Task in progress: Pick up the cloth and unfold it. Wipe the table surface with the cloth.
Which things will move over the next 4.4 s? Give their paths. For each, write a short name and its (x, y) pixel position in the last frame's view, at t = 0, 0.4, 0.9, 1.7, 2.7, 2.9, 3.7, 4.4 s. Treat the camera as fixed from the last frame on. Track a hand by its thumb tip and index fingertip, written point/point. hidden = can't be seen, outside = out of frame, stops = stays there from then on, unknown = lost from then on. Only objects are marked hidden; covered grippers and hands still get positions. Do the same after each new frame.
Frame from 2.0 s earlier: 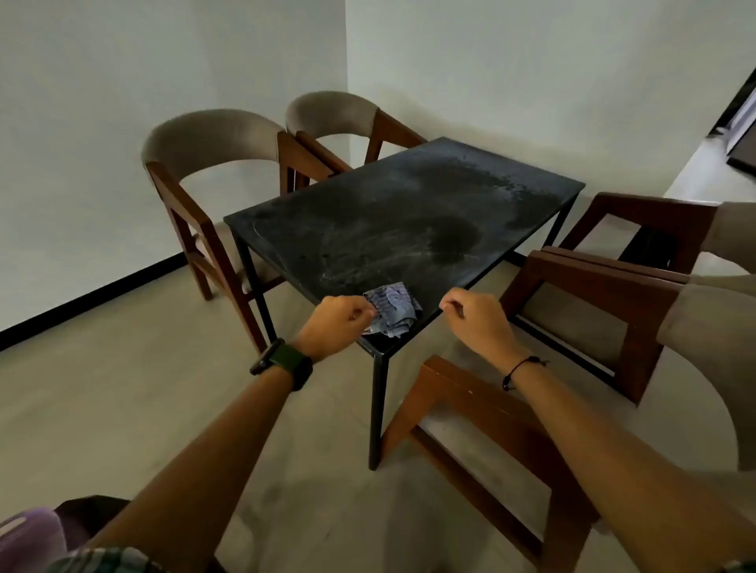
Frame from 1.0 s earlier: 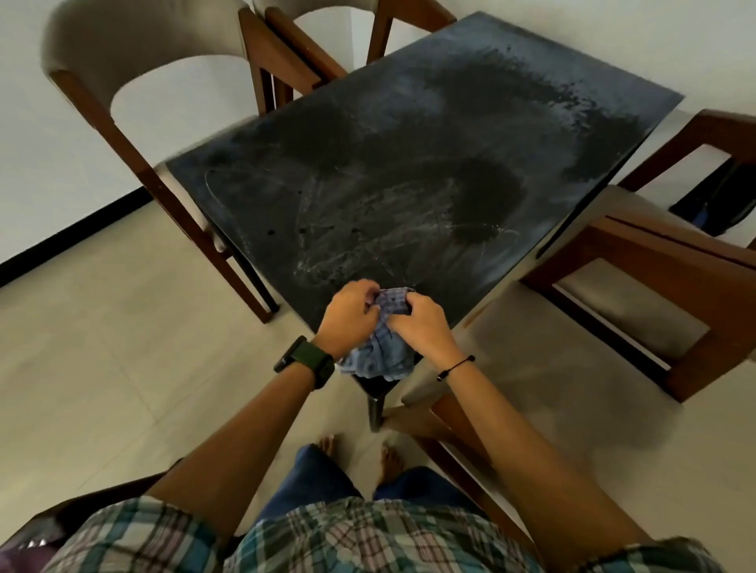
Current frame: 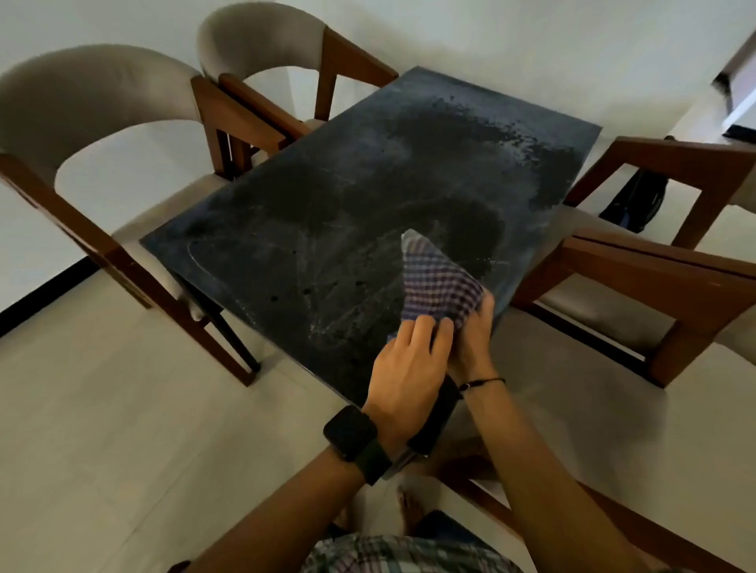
blue checkered cloth: (435, 293) (440, 328) (419, 364) (399, 272) (343, 340) (308, 316) (217, 241) (191, 227)
left hand: (437, 376)/(445, 329) (439, 379)/(458, 351) (345, 331)/(359, 320) (286, 301)/(290, 286) (270, 258)/(274, 251) (263, 250)/(271, 247) (173, 247)/(183, 241) (126, 211)/(138, 203)
right hand: (461, 282)/(448, 284) (507, 304)/(456, 296) (373, 394)/(382, 362) (367, 280)/(366, 257) (313, 370)/(297, 343) (272, 342)/(260, 323) (180, 257)/(174, 244) (156, 236)/(148, 222)

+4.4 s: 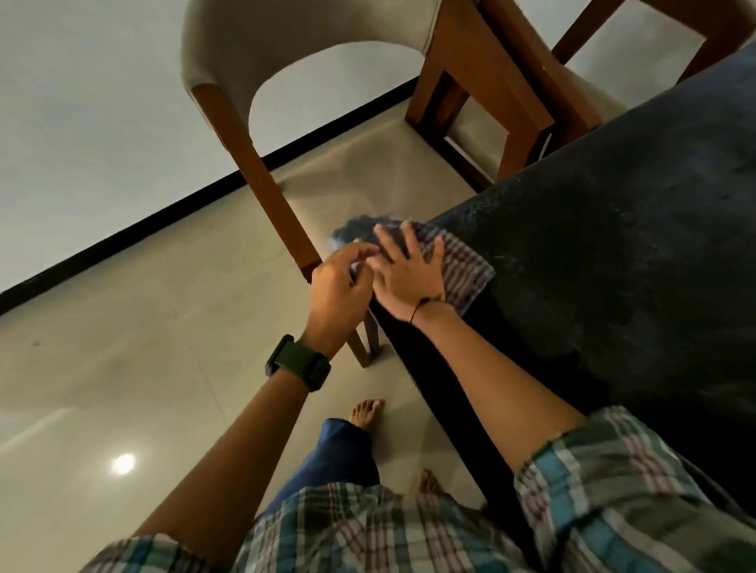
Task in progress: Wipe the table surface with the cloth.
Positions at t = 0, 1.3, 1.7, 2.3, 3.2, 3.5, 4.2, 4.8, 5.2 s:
blue checkered cloth: (412, 263) (555, 283) (515, 310) (574, 188) (611, 197) (540, 312) (575, 374) (637, 391) outside
left hand: (363, 260)/(378, 245) (454, 237)/(467, 221) (478, 223)/(488, 207) (477, 197)/(493, 180) (526, 209)/(545, 197) (553, 200)/(571, 188) (602, 238)/(627, 232) (640, 281)/(668, 277) (678, 310)/(712, 304)
right hand: (369, 269)/(361, 240) (514, 272)/(522, 238) (463, 325)/(459, 289) (531, 170)/(536, 146) (575, 196)/(580, 173) (501, 323)/(500, 288) (525, 382)/(535, 342) (583, 392)/(598, 353) (730, 340)/(737, 307)

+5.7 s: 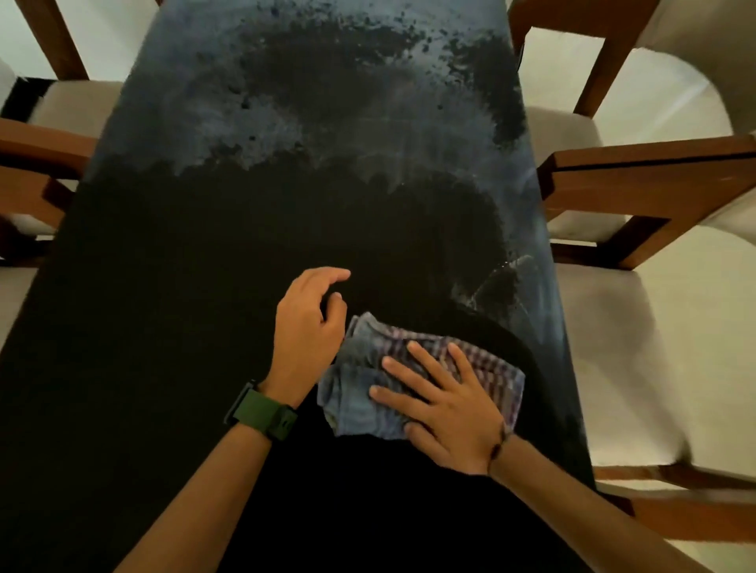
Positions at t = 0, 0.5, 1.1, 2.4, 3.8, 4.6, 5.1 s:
blue checkered cloth: (419, 382) (456, 251) (508, 227) (565, 477) (514, 186) (425, 185) (425, 191)
left hand: (334, 292)/(346, 268) (388, 314)/(403, 315) (412, 336)/(430, 333) (555, 329)/(572, 335) (478, 203)/(497, 201) (304, 175)/(320, 173) (315, 174)/(329, 171)
right hand: (404, 421)/(375, 382) (432, 277)/(428, 240) (489, 205)/(486, 193) (519, 458)/(533, 427) (485, 173)/(497, 145) (392, 160)/(418, 135) (405, 176)/(419, 149)

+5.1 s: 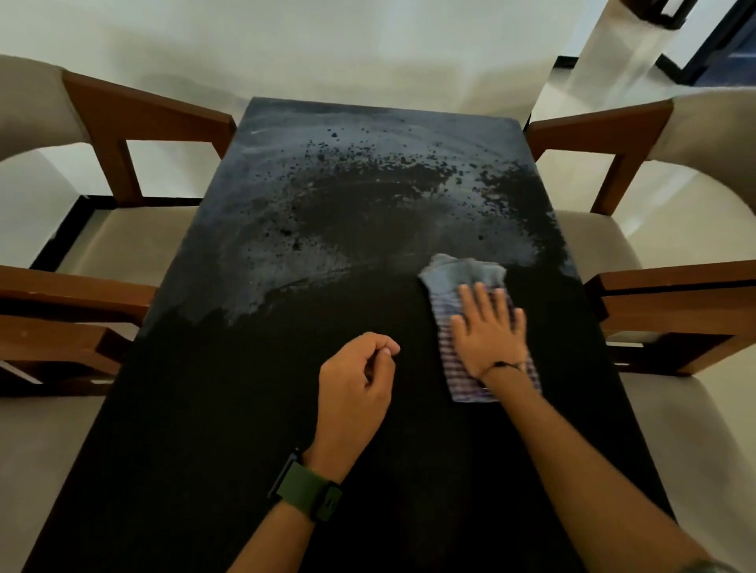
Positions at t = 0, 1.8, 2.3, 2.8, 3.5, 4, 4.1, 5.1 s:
blue checkered cloth: (478, 327) (185, 316) (150, 434) outside outside outside outside outside
left hand: (385, 347)/(401, 347) (114, 383)/(152, 368) (78, 410)/(128, 389) outside/(21, 438) outside outside outside outside
right hand: (457, 314)/(468, 284) (158, 330)/(146, 298) unknown

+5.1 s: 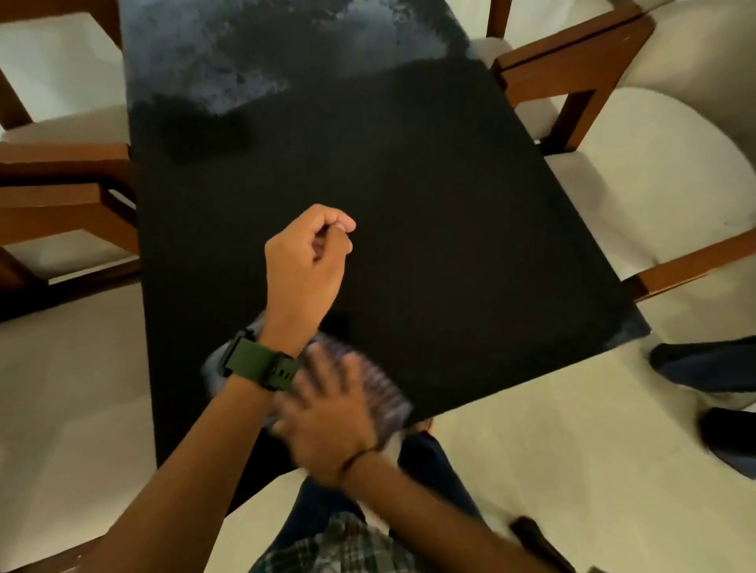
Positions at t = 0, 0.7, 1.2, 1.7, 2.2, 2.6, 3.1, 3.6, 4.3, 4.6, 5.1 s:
blue checkered cloth: (313, 384) (615, 288) (590, 244) (359, 214) (395, 224) (244, 420) outside outside outside outside outside
left hand: (338, 222)/(354, 221) (466, 243)/(477, 242) (483, 211)/(501, 204) (423, 179)/(425, 175) (310, 290)/(333, 281) outside outside unknown
right hand: (281, 418)/(274, 380) (594, 279)/(598, 254) (569, 238)/(568, 211) (351, 246)/(328, 216) (363, 238)/(352, 209) (199, 413)/(211, 398) outside outside outside outside outside

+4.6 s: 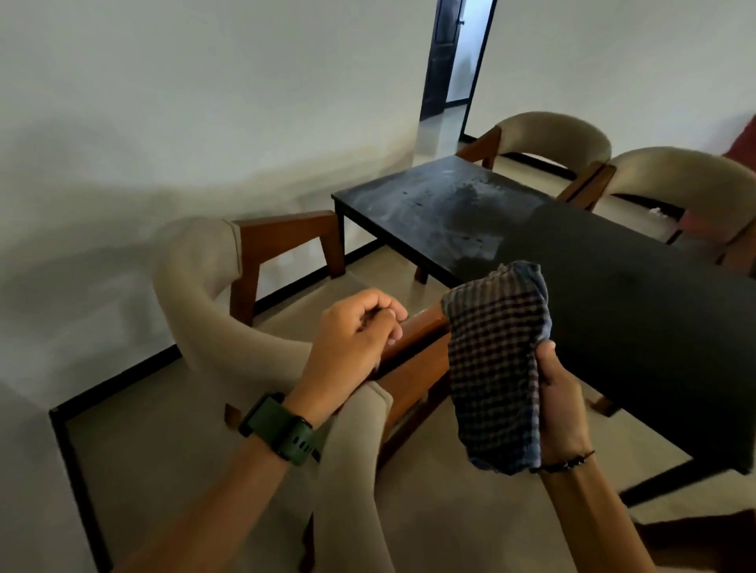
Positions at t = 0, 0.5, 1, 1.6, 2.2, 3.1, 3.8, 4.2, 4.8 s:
blue checkered cloth: (497, 367) (391, 280) (287, 203) (319, 188) (352, 195) (355, 195) (370, 192) (404, 177) (399, 178)
left hand: (391, 312)/(409, 316) (321, 209)/(331, 215) (225, 151)/(230, 156) (301, 144)/(303, 149) (357, 139)/(356, 140) (389, 146)/(389, 149) (395, 146)/(393, 146) (408, 143)/(407, 143) (443, 127)/(442, 129)
right hand: (545, 343)/(501, 338) (419, 262)/(394, 263) (312, 187)/(293, 183) (334, 176)/(330, 182) (346, 186)/(360, 187) (345, 189)/(358, 192) (358, 187)/(371, 186) (394, 170)/(407, 170) (391, 172)/(402, 177)

